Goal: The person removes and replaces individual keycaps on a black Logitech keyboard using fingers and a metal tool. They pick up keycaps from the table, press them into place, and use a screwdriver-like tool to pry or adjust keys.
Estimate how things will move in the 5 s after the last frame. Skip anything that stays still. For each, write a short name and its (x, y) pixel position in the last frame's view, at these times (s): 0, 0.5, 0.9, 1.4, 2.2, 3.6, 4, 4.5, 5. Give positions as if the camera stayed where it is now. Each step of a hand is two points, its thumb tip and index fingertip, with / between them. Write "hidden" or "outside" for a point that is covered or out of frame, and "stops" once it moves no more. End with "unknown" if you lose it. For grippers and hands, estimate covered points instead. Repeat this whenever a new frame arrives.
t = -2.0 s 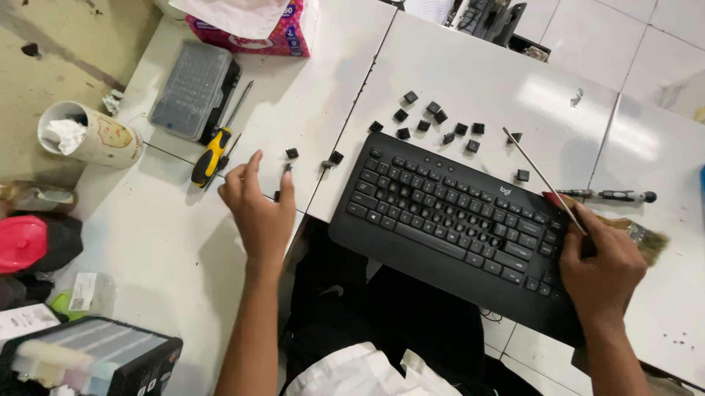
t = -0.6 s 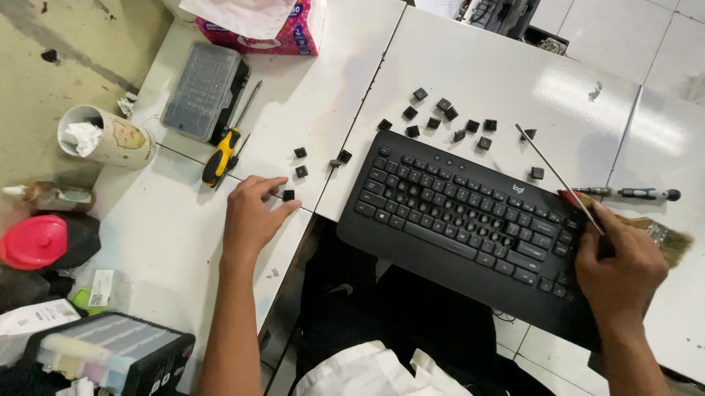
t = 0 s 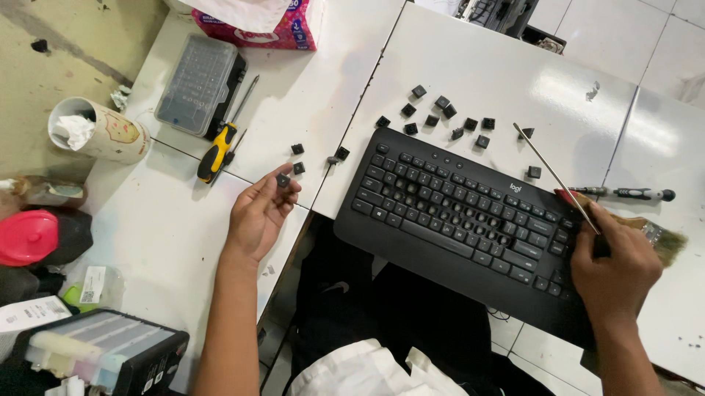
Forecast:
black keycap: (283, 180) (291, 184) hidden hidden (389, 195) (386, 192) hidden hidden hidden
left hand: (273, 179)/(290, 167) (281, 177)/(297, 183) (382, 202)/(378, 196) (392, 190)/(394, 187) (392, 198)/(382, 195) stops

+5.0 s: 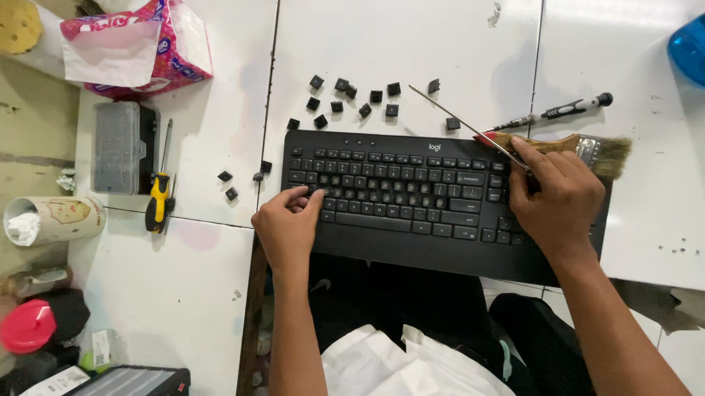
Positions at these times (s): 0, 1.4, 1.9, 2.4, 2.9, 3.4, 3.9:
left hand: (320, 193)/(307, 190) (312, 191)/(305, 189) (324, 189)/(307, 189) (304, 194)/(301, 196) (236, 184)/(231, 170) (307, 97)/(307, 73) (326, 89)/(323, 80)

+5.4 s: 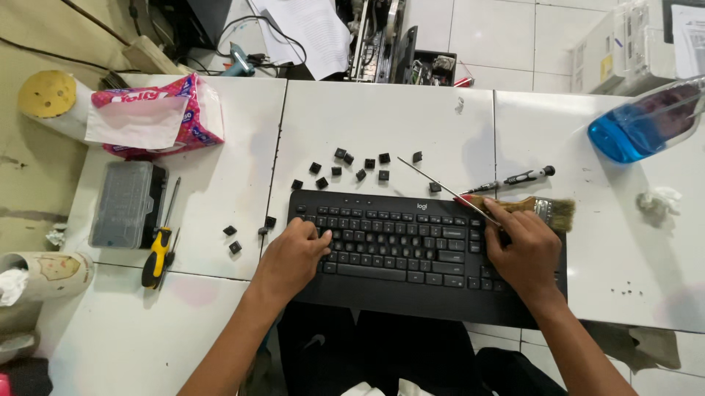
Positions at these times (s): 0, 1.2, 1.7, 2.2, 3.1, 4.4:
left hand: (322, 247)/(324, 249) (323, 250)/(323, 242) (322, 248)/(327, 236) (322, 250)/(326, 239) (323, 247)/(327, 240) (318, 245)/(316, 224)

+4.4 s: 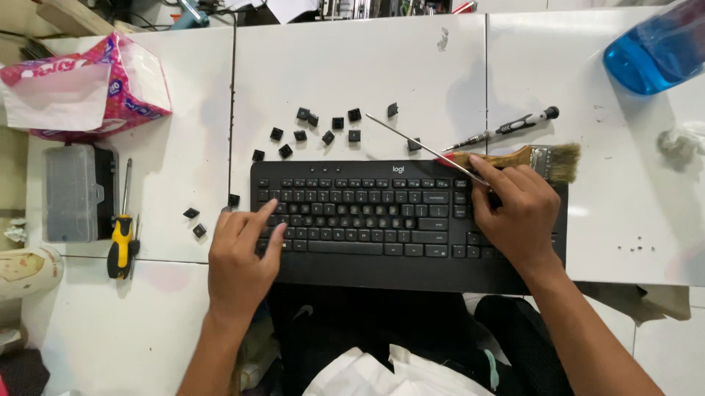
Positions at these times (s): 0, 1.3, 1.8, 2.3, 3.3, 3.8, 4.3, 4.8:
long metal screwdriver: (446, 160) (447, 161) (446, 166) (445, 170) (437, 170) (376, 235) (362, 253) (370, 230)
left hand: (282, 224)/(276, 202) (297, 233)/(304, 218) (301, 234)/(299, 209) (292, 240)/(292, 221) (283, 248)/(262, 219) (291, 237)/(276, 211) (294, 235)/(280, 210) (295, 234)/(292, 217)
right hand: (479, 174)/(471, 158) (478, 180)/(472, 160) (470, 181)/(468, 165) (472, 184)/(467, 172) (475, 194)/(473, 178) (426, 251)/(401, 229) (411, 299)/(394, 253) (419, 247)/(399, 231)

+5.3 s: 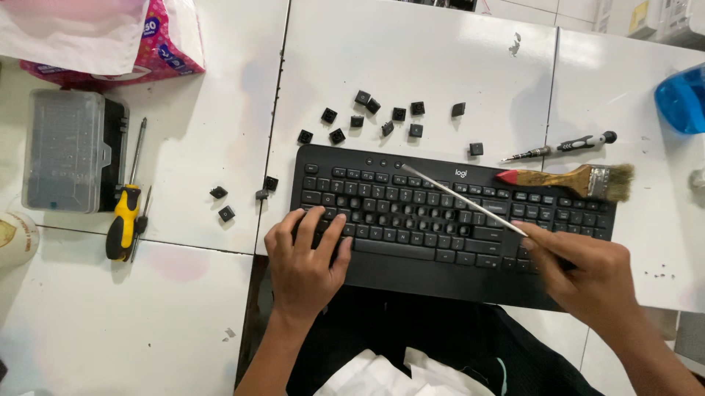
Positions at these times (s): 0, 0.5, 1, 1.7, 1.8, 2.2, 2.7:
long metal screwdriver: (483, 210) (553, 139) (554, 144) (444, 247) (435, 248) (438, 251) hidden
red-tipped wooden paintbrush: (573, 180) (567, 181) (564, 184) (554, 182) stops
left hand: (346, 234)/(343, 218) (343, 237)/(346, 219) (344, 241)/(335, 215) (341, 237)/(338, 228) (341, 237)/(338, 228) (342, 241)/(343, 234) (340, 243)/(342, 234)
right hand: (529, 247)/(521, 224) (580, 175)/(579, 165) (578, 176)/(578, 168) (500, 269)/(485, 239) (498, 275)/(479, 241) (511, 280)/(476, 240) unknown

